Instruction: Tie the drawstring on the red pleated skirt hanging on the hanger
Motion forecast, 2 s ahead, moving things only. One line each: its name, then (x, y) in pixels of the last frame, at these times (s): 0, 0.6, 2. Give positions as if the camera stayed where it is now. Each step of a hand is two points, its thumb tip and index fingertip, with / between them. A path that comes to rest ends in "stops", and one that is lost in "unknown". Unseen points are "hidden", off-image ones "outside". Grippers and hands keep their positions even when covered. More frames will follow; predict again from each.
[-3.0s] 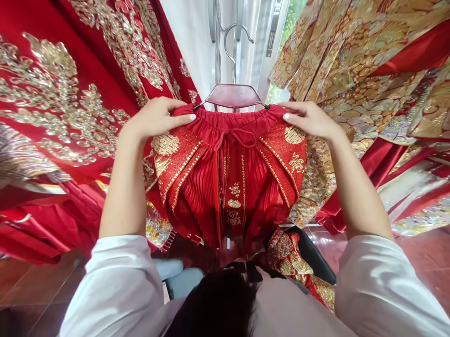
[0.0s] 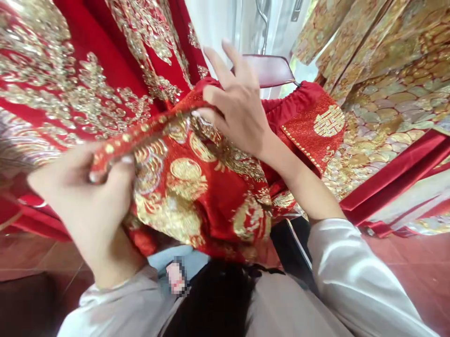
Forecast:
red jacket with gold embroidery: (200, 187) (195, 178) (220, 170)
left hand: (118, 149)/(128, 143) (172, 95)/(172, 102) (242, 102)/(238, 100)
right hand: (197, 110)/(206, 110) (207, 107)/(219, 124) (263, 95)/(261, 112)

